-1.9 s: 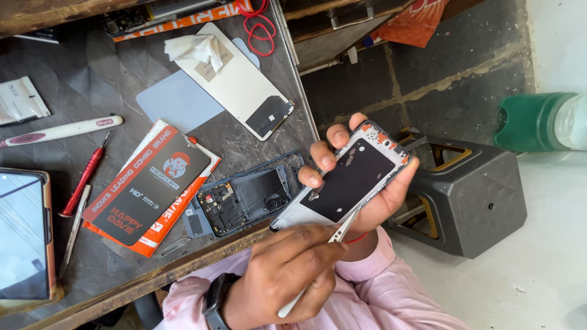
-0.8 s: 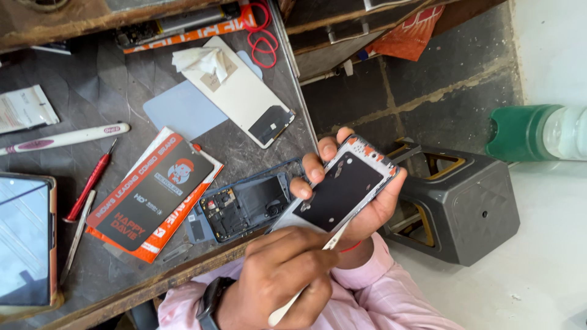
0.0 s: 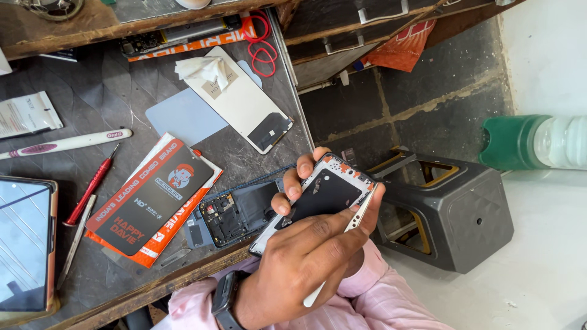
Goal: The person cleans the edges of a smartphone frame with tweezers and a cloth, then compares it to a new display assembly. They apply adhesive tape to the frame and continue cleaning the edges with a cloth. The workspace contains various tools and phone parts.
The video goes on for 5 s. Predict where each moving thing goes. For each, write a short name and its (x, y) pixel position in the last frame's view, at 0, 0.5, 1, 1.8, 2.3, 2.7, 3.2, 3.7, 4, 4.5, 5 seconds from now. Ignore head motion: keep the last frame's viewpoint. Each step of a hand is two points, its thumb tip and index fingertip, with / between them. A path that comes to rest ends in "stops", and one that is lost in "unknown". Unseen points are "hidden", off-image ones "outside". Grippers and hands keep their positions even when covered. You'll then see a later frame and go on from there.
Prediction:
silver and black smartphone frame: (321, 199) (350, 198) (348, 207) (317, 195) (297, 176) (307, 187) (308, 184) (305, 180) (314, 194) (308, 174) (309, 176)
metal tweezers: (340, 248) (261, 252) (192, 256) (243, 237) (222, 230) (231, 241) (235, 240) (235, 235) (243, 244) (229, 234) (229, 243)
right hand: (387, 183)/(321, 153) (417, 165)/(361, 145) (428, 181)/(361, 154) (377, 184)/(307, 134) (323, 221)/(324, 182) (326, 205)/(330, 188) (318, 196)/(318, 186) (298, 219)/(299, 178) (358, 161)/(367, 121) (309, 230)/(304, 189) (323, 233)/(323, 223)

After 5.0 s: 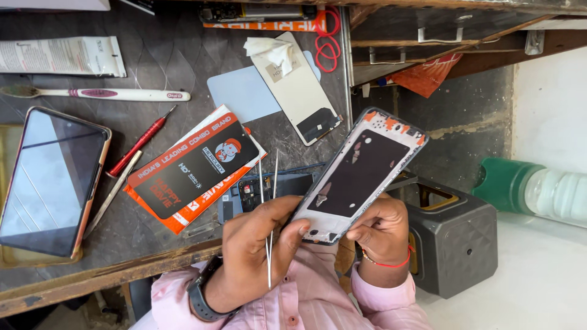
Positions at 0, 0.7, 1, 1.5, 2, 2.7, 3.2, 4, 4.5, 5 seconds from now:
silver and black smartphone frame: (355, 177) (361, 178) (367, 182) (369, 194) (410, 175) (414, 185) (411, 186) (405, 186) (402, 185) (389, 189)
metal tweezers: (271, 225) (270, 225) (274, 229) (289, 227) (299, 271) (315, 272) (309, 267) (316, 270) (325, 260) (332, 259)
left hand: (305, 220)/(300, 203) (307, 223)/(300, 205) (312, 227)/(303, 207) (323, 230)/(318, 211) (304, 282)/(306, 246) (326, 278)/(323, 267) (321, 267)/(314, 263) (333, 268)/(326, 262) (339, 261)/(332, 258) (349, 254)/(345, 254)
right hand: (352, 236)/(352, 226) (353, 235)/(350, 223) (342, 243)/(341, 206) (436, 185)/(373, 139) (484, 180)/(437, 128) (491, 196)/(437, 139) (485, 194)/(433, 143) (478, 194)/(431, 146) (481, 206)/(426, 138) (470, 214)/(407, 141)

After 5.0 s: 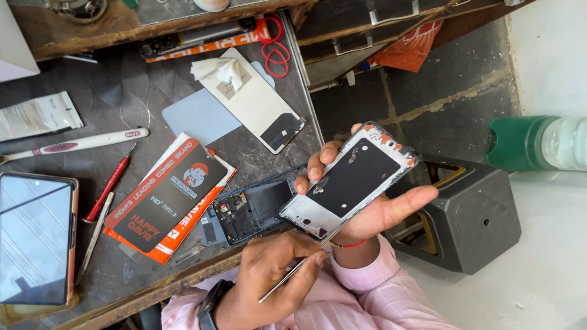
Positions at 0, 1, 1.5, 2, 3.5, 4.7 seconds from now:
silver and black smartphone frame: (349, 182) (339, 191) (336, 194) (327, 200) (309, 254) (351, 181)
metal tweezers: (303, 263) (325, 259) (317, 262) (318, 256) (120, 294) (253, 133)
left hand: (320, 255)/(315, 255) (338, 254)/(331, 250) (335, 256)/(329, 251) (336, 251)/(330, 246) (161, 277)/(127, 258) (283, 190)/(264, 133)
right hand: (436, 194)/(355, 132) (431, 202)/(347, 141) (424, 207)/(339, 146) (414, 213)/(325, 156) (360, 260)/(285, 224) (410, 179)/(361, 143)

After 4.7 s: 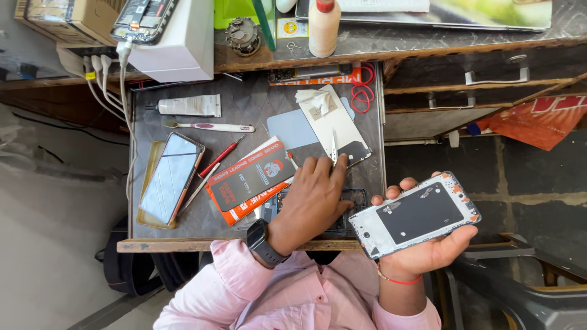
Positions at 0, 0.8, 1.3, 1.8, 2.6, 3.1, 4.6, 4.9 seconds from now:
silver and black smartphone frame: (415, 215) (411, 214) (422, 198) (432, 207) (444, 215) (452, 221) (413, 230) (381, 240)
metal tweezers: (334, 151) (350, 167) stops
small white cloth: (315, 99) (350, 107) hidden hidden (386, 244) (377, 231) hidden hidden
left hand: (348, 207)/(343, 153) (341, 114)/(336, 109) (451, 232)/(451, 216) (438, 245)/(446, 234) (376, 267)/(390, 251) (363, 260)/(379, 243) (359, 227)/(356, 222) (368, 212)/(366, 209)
right hand: (481, 230)/(434, 183) (478, 220)/(422, 171) (472, 234)/(406, 193) (482, 242)/(423, 186) (511, 253)/(467, 184) (526, 256)/(478, 193) (475, 260)/(428, 191) (428, 257)/(378, 192)

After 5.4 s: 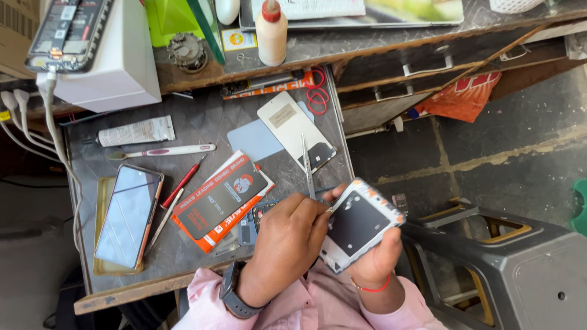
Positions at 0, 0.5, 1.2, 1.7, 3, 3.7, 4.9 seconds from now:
silver and black smartphone frame: (355, 226) (332, 230) (339, 231) (392, 202) (335, 195) (368, 199) (399, 200)
small white cloth: hidden hidden (317, 184) (317, 225) hidden hidden (299, 246)
left hand: (328, 214)/(323, 211) (317, 190)/(313, 186) (308, 191)/(303, 186) (312, 230)/(309, 225) (351, 225)/(356, 212) (342, 280)/(350, 264) (304, 245)/(302, 237)
right hand: (398, 233)/(349, 189) (371, 228)/(330, 196) (382, 231)/(335, 195) (457, 215)/(408, 168) (369, 216)/(326, 202) (422, 186)/(370, 156) (473, 186)/(408, 158)

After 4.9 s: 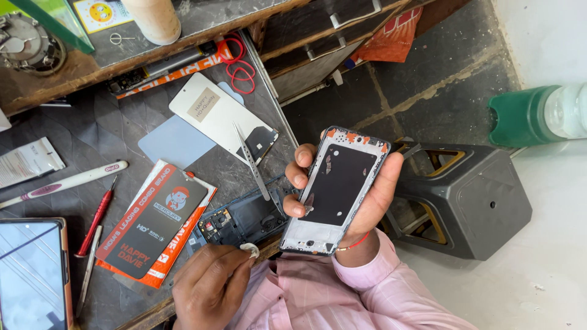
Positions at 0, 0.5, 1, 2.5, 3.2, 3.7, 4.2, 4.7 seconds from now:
silver and black smartphone frame: (334, 190) (338, 195) (341, 196) (337, 183) (311, 151) (267, 212) (255, 196) (264, 196)
small white cloth: (249, 250) (248, 248) (248, 246) (243, 151) (243, 151) (243, 151) (243, 151) hidden
display assembly with black and red printed film: (151, 221) (151, 221) (151, 221) (151, 221) (151, 221) (151, 221) (155, 228) (168, 255)
left hand: (249, 259)/(243, 252) (250, 255)/(244, 250) (250, 253)/(243, 251) outside outside (162, 288)/(122, 260) (144, 277)/(96, 249) (151, 328)/(63, 309)
right hand: (403, 154)/(332, 142) (406, 158)/(335, 145) (412, 160)/(339, 144) (392, 168)/(342, 158) (314, 124)/(288, 124) (277, 167)/(237, 160) (283, 147)/(231, 143) (292, 148)/(243, 145)

